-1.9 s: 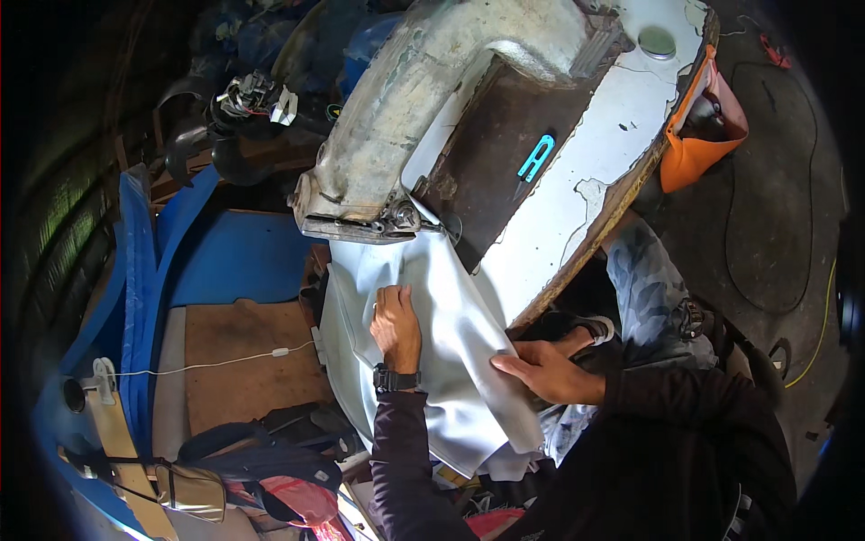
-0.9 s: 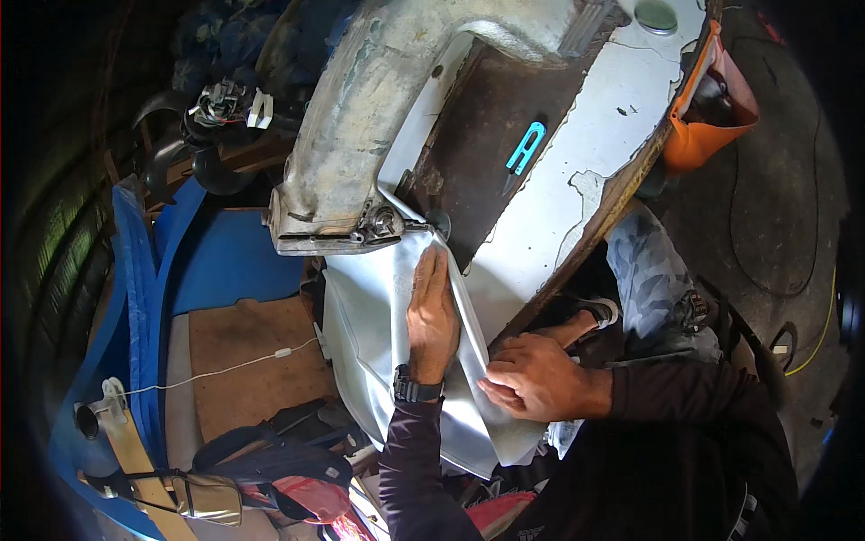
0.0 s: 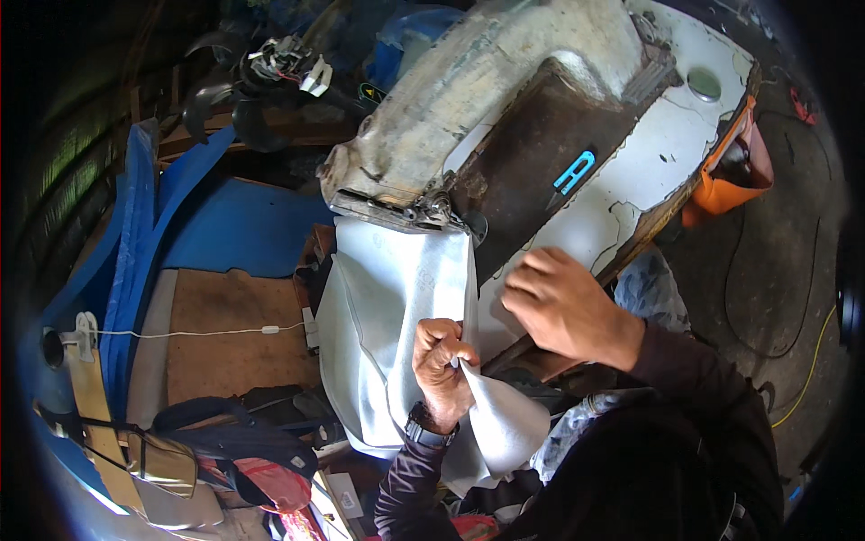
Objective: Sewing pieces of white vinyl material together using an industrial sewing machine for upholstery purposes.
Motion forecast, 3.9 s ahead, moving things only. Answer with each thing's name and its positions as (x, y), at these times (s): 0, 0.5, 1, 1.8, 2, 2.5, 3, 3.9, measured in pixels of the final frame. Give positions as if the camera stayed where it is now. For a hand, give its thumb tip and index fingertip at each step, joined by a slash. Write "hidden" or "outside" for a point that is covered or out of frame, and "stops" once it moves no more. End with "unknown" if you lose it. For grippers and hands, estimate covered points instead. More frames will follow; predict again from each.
white vinyl upholstery piece: (403, 338) (403, 332) (410, 319) (416, 320) (417, 319) (422, 323) (427, 314) (412, 330)
left hand: (482, 357)/(475, 356) (479, 343)/(488, 338) (482, 285)/(467, 253) (497, 287)/(484, 260) (494, 286)/(482, 259) (481, 284)/(476, 255) (471, 276)/(469, 242) (381, 349)/(357, 341)
right hand: (513, 314)/(515, 303) (504, 297)/(496, 285) (526, 271)/(519, 268) (538, 255)/(526, 254) (535, 255)/(524, 255) (527, 259)/(515, 257) (523, 256)/(507, 250) (521, 241)/(506, 238)

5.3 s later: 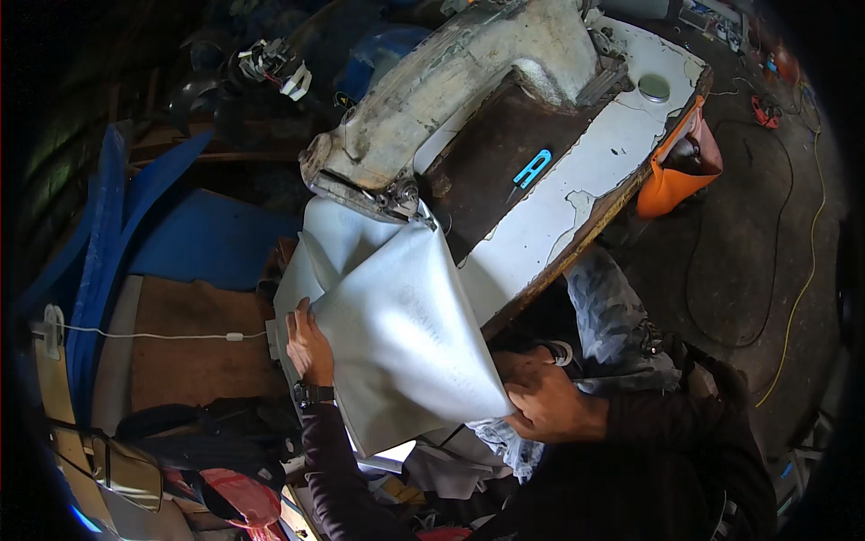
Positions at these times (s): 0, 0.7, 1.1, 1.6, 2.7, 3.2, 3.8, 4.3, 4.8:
white vinyl upholstery piece: (385, 331) (393, 331) (387, 330) (389, 328) (377, 329) (376, 309) (374, 306) (372, 301) (363, 298)
left hand: (311, 315)/(304, 298) (330, 319)/(323, 300) (439, 262)/(430, 231) (458, 296)/(454, 258) (416, 304)/(400, 270) (420, 318)/(414, 292) (416, 307)/(408, 281) (405, 291)/(398, 266) (393, 269)/(388, 249)
right hand: (502, 418)/(507, 397) (520, 409)/(529, 400) (522, 413)/(528, 401) (528, 420)/(531, 405) (519, 320)/(502, 313) (518, 321)/(503, 311) (513, 305)/(496, 295) (495, 278)/(480, 269) (482, 254)/(467, 249)

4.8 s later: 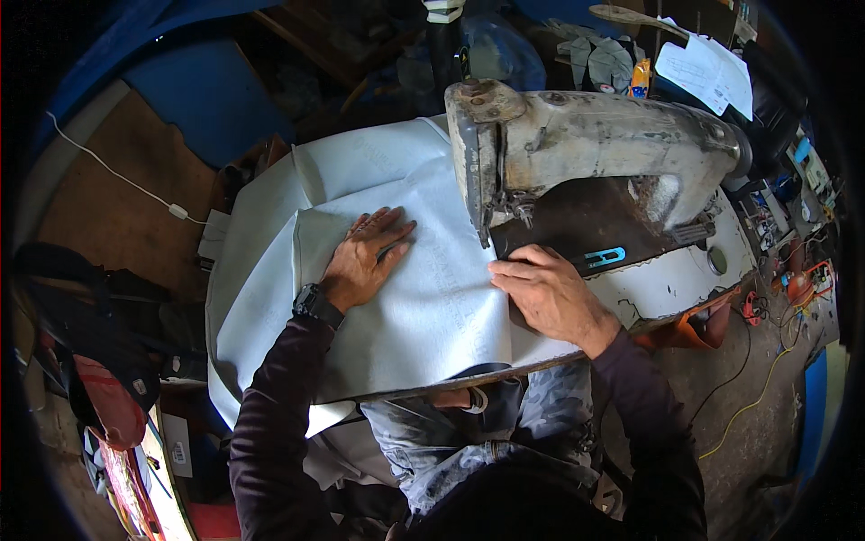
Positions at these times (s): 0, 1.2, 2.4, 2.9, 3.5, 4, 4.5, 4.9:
white vinyl upholstery piece: (358, 260) (367, 282) (357, 251) (352, 233) (341, 228) (334, 227) (321, 229) (322, 231)
left hand: (406, 249)/(408, 224) (472, 375)/(483, 351) (475, 343)/(492, 324) (466, 305)/(481, 290) (464, 273)/(475, 258) (459, 260)/(469, 240) (442, 249)/(466, 229) (439, 251)/(460, 233)
right hand: (511, 294)/(500, 280) (527, 367)/(516, 354) (521, 351)/(513, 323) (510, 322)/(504, 290) (586, 307)/(585, 272) (762, 150)/(745, 141) (717, 108)/(716, 126) (747, 128)/(731, 123)

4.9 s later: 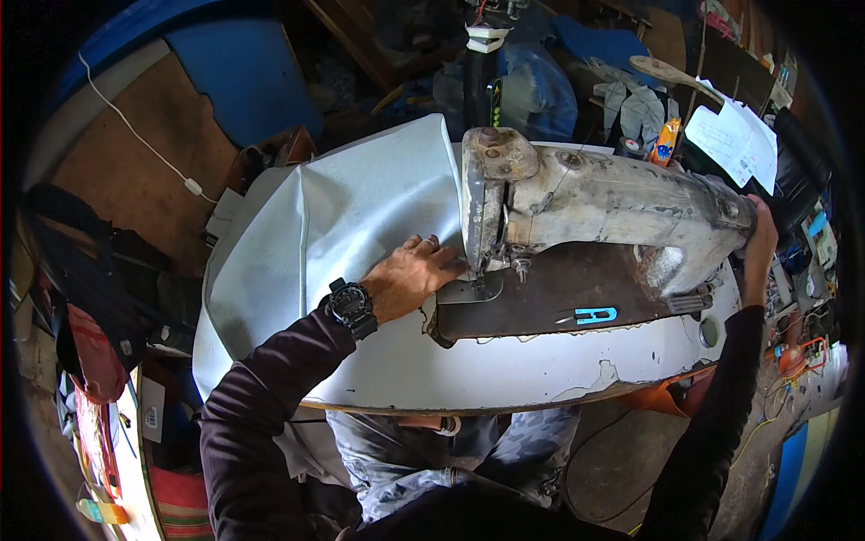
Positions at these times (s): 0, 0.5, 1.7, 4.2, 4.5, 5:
white vinyl upholstery piece: (327, 241) (321, 277) (315, 312) (403, 387) (407, 374) (381, 389)
blue thread snips: (593, 315) (593, 315) (474, 368) hidden hidden (596, 340)
left hand: (435, 281)/(459, 267) (384, 347)/(404, 342) (391, 384)/(414, 366) (267, 207)/(258, 182) (268, 307)/(265, 294) (234, 364)/(224, 361)
right hand: (763, 203)/(748, 195) (740, 192)/(732, 191) (466, 364)/(481, 348) (629, 399)/(617, 397) (628, 399)/(627, 387) (636, 385)/(638, 375)

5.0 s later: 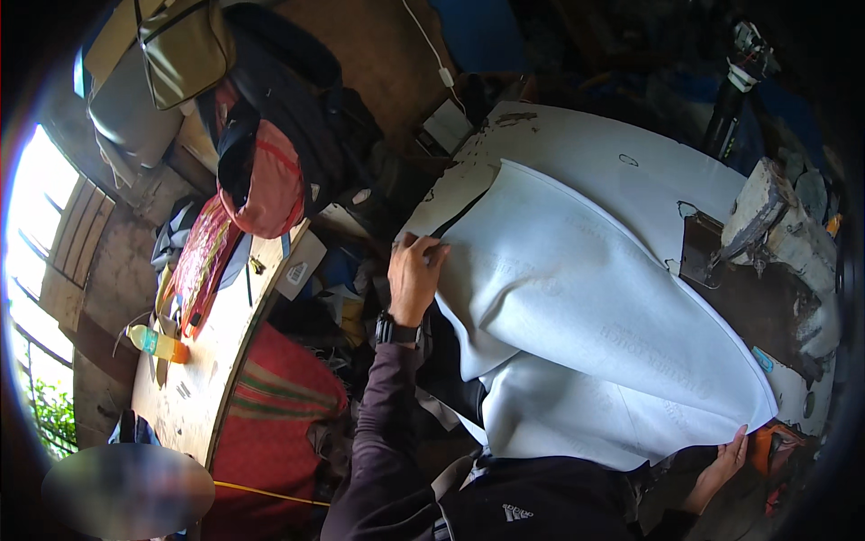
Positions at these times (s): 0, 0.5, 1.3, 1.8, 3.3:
white vinyl upholstery piece: (581, 331) (607, 344) (592, 344) (582, 340) (637, 341)
left hand: (448, 249)/(435, 243) (459, 190)/(455, 188) (451, 205)/(439, 197) (420, 191)/(414, 201) (470, 198)/(477, 168)
right hand: (742, 434)/(743, 429) (689, 434)/(686, 428) (645, 437)/(649, 432) (626, 454)/(623, 449) (759, 450)/(772, 432)

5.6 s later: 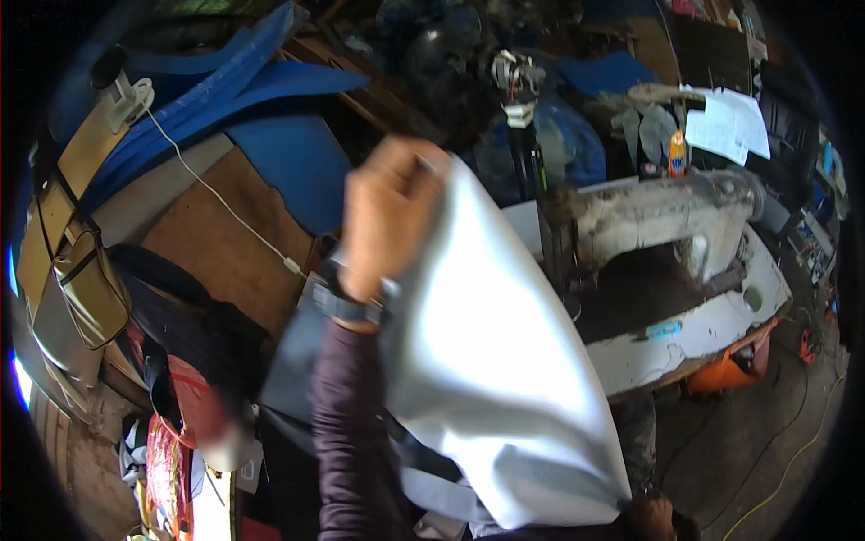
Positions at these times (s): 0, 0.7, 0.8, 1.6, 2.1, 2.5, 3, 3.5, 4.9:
white vinyl upholstery piece: (487, 372) (478, 386) (476, 389) (478, 390) (480, 422) (476, 442) (445, 476) (436, 420) (499, 426)
left hand: (382, 180)/(387, 170) (464, 280)/(472, 249) (458, 280)/(467, 245) (431, 269)/(439, 261) (436, 303)/(437, 299) (433, 341)/(429, 333) (315, 500)/(322, 495) (338, 253)/(327, 228) (549, 343)/(546, 336)
right hand: (628, 503)/(633, 497) (491, 291)/(500, 283) (492, 284)/(503, 281) (528, 361)/(546, 358) (468, 347)/(488, 325) (460, 345)/(471, 343) (437, 488)/(437, 476) (496, 493)/(494, 481) (599, 282)/(594, 275)

